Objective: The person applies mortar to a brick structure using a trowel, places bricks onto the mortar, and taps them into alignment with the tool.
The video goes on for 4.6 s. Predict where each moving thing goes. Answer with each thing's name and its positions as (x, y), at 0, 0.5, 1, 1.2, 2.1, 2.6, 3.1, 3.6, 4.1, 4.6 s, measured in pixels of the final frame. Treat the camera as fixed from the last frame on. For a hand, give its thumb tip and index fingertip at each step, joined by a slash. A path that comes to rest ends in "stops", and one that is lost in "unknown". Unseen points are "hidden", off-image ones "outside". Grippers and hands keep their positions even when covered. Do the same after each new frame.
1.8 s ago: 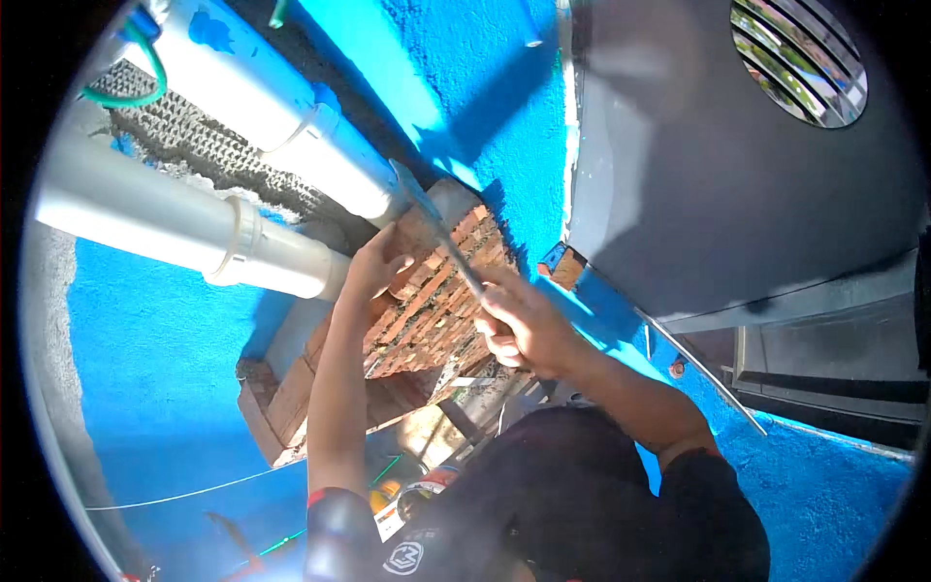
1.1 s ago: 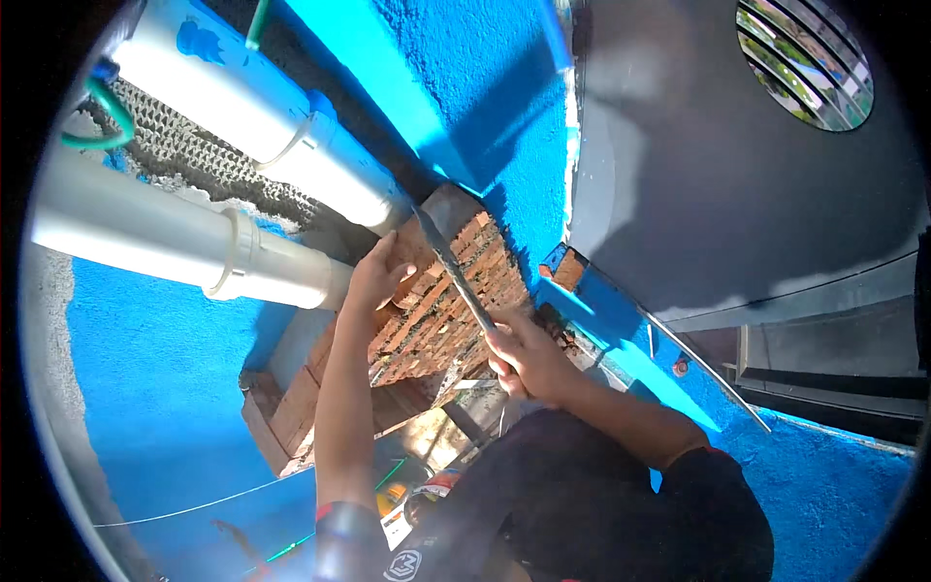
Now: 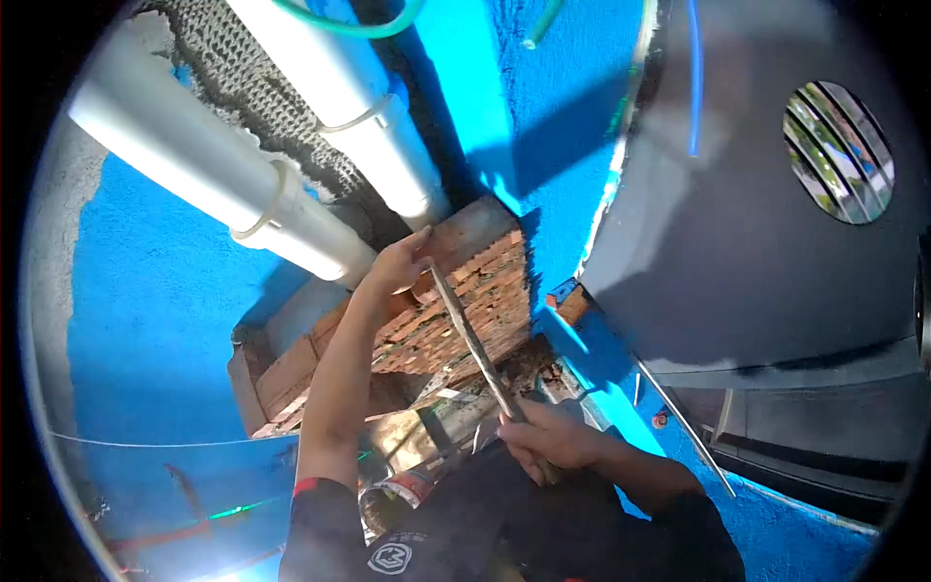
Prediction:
metal brick trowel: (473, 342) (487, 314) (516, 335) (518, 355) (473, 407) (366, 493) (428, 438) (517, 420) (529, 397) (532, 406)
left hand: (434, 261)/(432, 225) (427, 261)/(429, 225) (429, 259)/(430, 226) (427, 264)/(427, 229) (473, 520)/(470, 519) (451, 523)/(463, 522) (511, 540)/(516, 540) (512, 486)/(517, 489) (501, 473)/(506, 477) (469, 496)/(456, 509)
right hand: (502, 424)/(508, 433) (484, 366)/(486, 387) (526, 412)/(529, 424) (526, 395)/(535, 413) (480, 407)/(495, 409) (390, 481)/(400, 483) (467, 446)/(484, 433) (545, 431)/(553, 425) (554, 413)/(562, 412) (556, 418)/(562, 417)

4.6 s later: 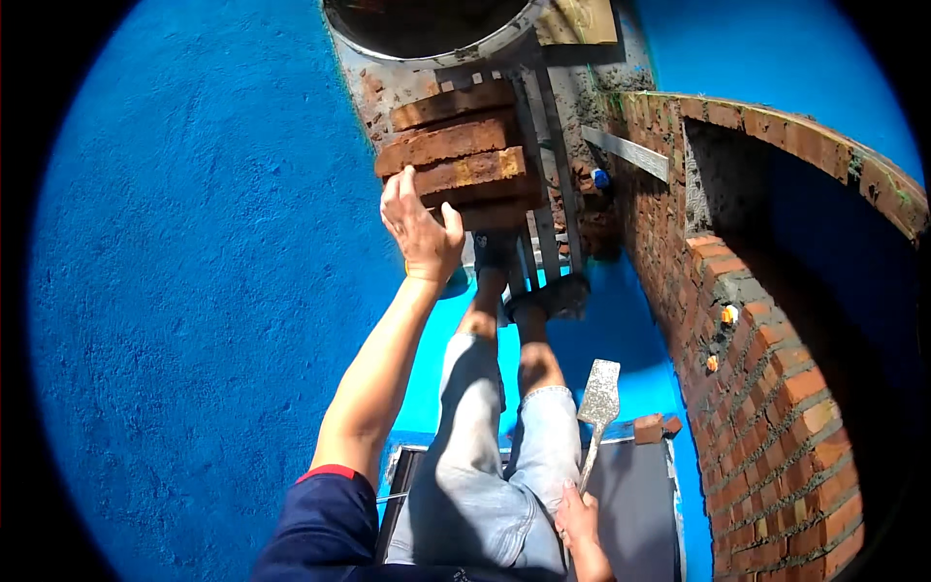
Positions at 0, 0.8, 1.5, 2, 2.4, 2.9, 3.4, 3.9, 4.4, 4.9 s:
metal brick trowel: (598, 422) (596, 421) (590, 419) (577, 417) (583, 422) (614, 412) (597, 459) (552, 465) (564, 452) (553, 495)
red clay brick: (477, 192) (482, 193) (506, 195) (549, 191) (620, 257) (580, 449) (614, 441) (620, 430) (594, 412) (596, 405)
left hand: (448, 208)/(417, 172) (458, 209)/(440, 188) (480, 217)/(454, 197) (532, 210)/(536, 184) (589, 276)/(586, 239) (548, 501)/(567, 442) (609, 497)/(606, 423) (619, 465)/(639, 417) (595, 427)/(603, 412) (600, 421)/(604, 402)
right hand: (569, 483)/(569, 506) (569, 485)/(570, 507) (563, 480)/(563, 504) (551, 477)/(538, 500) (552, 472)/(544, 502) (568, 465)/(561, 485) (550, 483)/(535, 504) (500, 489)/(475, 489) (530, 467)/(517, 458) (541, 473)/(532, 463)

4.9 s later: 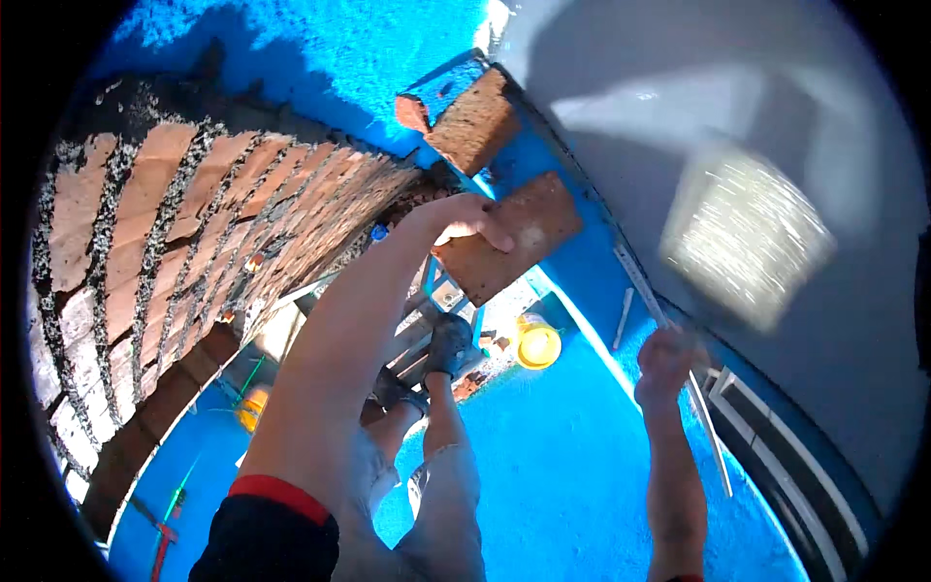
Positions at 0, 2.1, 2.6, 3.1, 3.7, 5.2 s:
metal brick trowel: (727, 262) (509, 462) (464, 393) (490, 341) (532, 442) (340, 528)
red clay brick: (509, 237) outside hidden hidden hidden hidden
left hand: (507, 248)/(504, 220) outside unknown
right hand: (636, 338)/(627, 342) (498, 529)/(502, 517) (505, 467)/(496, 444) (542, 406)/(540, 381) (545, 500)/(544, 498) outside

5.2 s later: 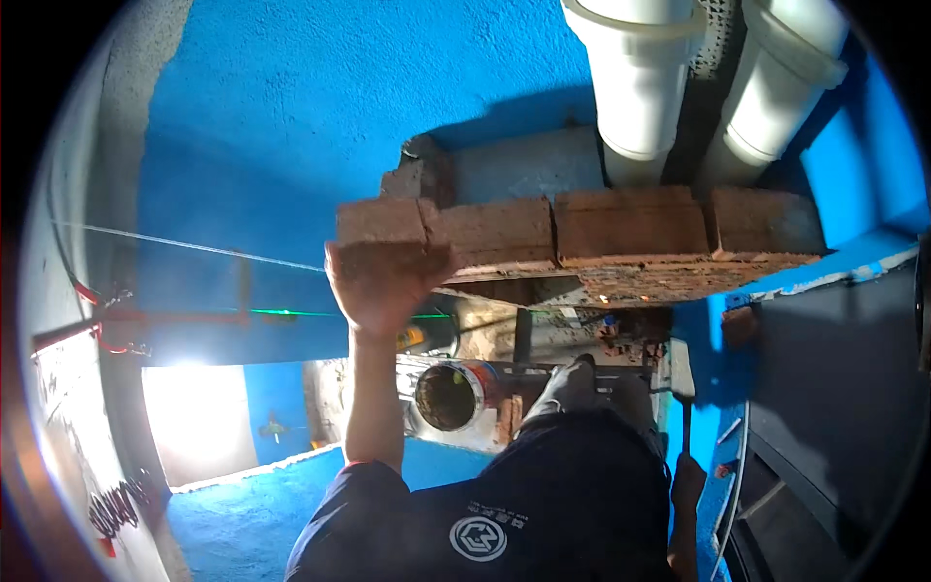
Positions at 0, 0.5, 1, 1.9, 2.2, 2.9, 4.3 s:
metal brick trowel: (684, 393) (684, 307) (686, 292) (663, 368) (622, 381) (637, 409) (531, 256)
red clay brick: (387, 233) (593, 394) (635, 389) (571, 391) (570, 387) (559, 386) (573, 383)
left hand: (324, 249)/(392, 214) (543, 366)/(619, 361) (600, 375)/(626, 353) (555, 371)/(574, 371) (551, 366)/(569, 365) (541, 365)/(566, 363) (557, 328)/(623, 355)
right hand: (682, 455)/(681, 472) (645, 450)/(673, 394) (654, 421)/(665, 394) (702, 424)/(713, 426) (684, 432)/(694, 430) (676, 430)/(692, 432) (603, 384)/(598, 334)

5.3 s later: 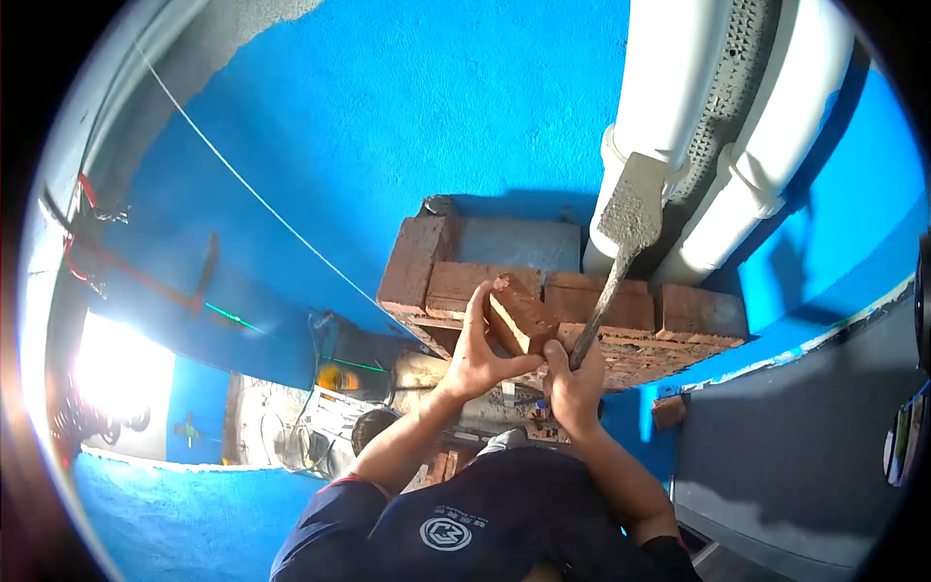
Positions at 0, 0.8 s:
metal brick trowel: (623, 247) (620, 362)
red clay brick: (519, 317) (425, 196)
left hand: (533, 362)/(485, 287) (444, 203)/(396, 190)
right hand: (557, 344)/(560, 347) (582, 448)/(589, 451)

